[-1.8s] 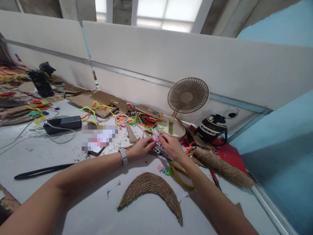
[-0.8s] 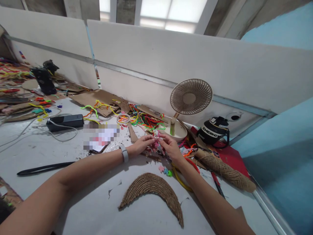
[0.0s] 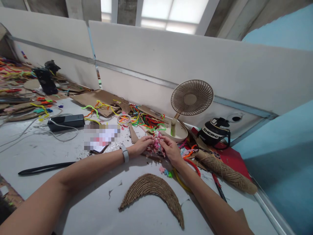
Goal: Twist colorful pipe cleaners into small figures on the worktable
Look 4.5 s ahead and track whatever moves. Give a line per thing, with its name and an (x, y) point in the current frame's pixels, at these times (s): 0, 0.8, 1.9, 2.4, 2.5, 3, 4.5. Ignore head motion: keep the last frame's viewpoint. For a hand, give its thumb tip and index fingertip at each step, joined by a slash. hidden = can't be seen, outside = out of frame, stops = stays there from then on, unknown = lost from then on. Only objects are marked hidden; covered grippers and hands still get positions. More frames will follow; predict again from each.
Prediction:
left hand: (156, 142)/(156, 143) (159, 142)/(158, 144) (155, 133)/(153, 136) (157, 137)/(155, 138) (158, 138)/(156, 140) (156, 136)/(154, 139) (158, 138)/(154, 142)

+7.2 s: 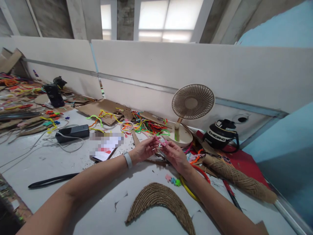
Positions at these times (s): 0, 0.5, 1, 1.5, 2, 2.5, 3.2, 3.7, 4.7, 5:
left hand: (154, 137)/(158, 138) (155, 139)/(158, 141) (154, 139)/(156, 141) (155, 138)/(156, 142) (157, 140)/(157, 145) (157, 141)/(157, 144) (157, 145)/(153, 149) (157, 145)/(154, 145) (158, 145)/(158, 144) (158, 145)/(158, 143)
right hand: (165, 145)/(166, 145) (164, 146)/(164, 147) (163, 147)/(163, 147) (162, 148)/(162, 148) (162, 148)/(163, 148) (162, 147)/(162, 148) (160, 149)/(160, 149) stops

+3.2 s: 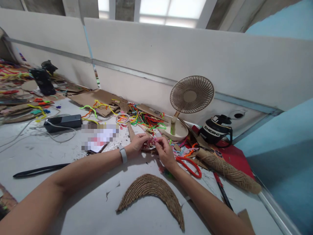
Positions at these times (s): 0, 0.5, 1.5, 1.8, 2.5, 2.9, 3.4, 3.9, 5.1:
left hand: (152, 137)/(148, 142) (152, 137)/(150, 138) (154, 138)/(153, 137) (153, 137)/(154, 135) (154, 138)/(154, 136) (153, 139)/(154, 137) (153, 139)/(153, 137) (157, 146)/(159, 137) (156, 142)/(158, 136)

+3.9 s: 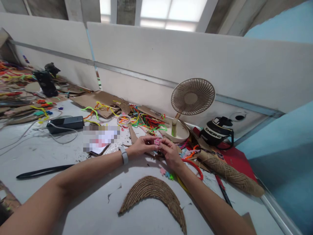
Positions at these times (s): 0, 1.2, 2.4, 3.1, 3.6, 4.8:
left hand: (158, 147)/(160, 139) (158, 144)/(159, 138) (158, 144)/(159, 139) (158, 140)/(158, 139) (159, 142)/(159, 142) (156, 138)/(154, 140)

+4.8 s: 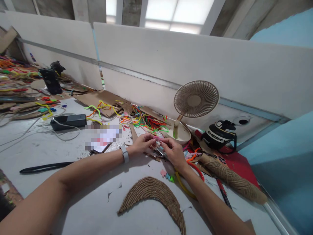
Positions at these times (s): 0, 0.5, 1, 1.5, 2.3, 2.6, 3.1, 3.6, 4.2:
pink pipe cleaner: (157, 139) (158, 141) (158, 144) (158, 147) (159, 149) (159, 151) (159, 150) (158, 150) (160, 147)
left hand: (158, 140)/(156, 141) (157, 141)/(156, 144) (159, 145)/(157, 147) (159, 148)/(157, 150) (159, 149)/(157, 151) (159, 151)/(158, 153) (159, 152)/(157, 153) (158, 152)/(156, 153) (160, 148)/(159, 147)
right hand: (161, 143)/(159, 141) (164, 145)/(159, 142) (161, 146)/(160, 146) (160, 149)/(160, 152) (162, 150)/(161, 154) (163, 153)/(160, 155) (162, 152)/(162, 155) (160, 150)/(164, 155) (161, 147)/(164, 152)

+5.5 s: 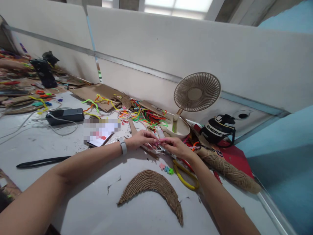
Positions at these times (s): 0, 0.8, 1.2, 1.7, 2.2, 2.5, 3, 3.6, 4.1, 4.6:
left hand: (158, 142)/(159, 142) (159, 144)/(159, 144) (159, 142)/(157, 142) (158, 141)/(158, 142) (158, 137)/(159, 136) (159, 137)/(159, 139) (159, 138)/(159, 139) (159, 142)/(158, 143) (157, 132)/(155, 140) (156, 130)/(158, 143)
right hand: (161, 145)/(156, 143) (162, 146)/(159, 145) (160, 140)/(161, 146) (161, 139)/(162, 146) (161, 136)/(163, 143) (163, 136)/(164, 142) (162, 136)/(164, 141) (161, 141)/(162, 144) (163, 136)/(163, 139) (162, 138)/(160, 140)

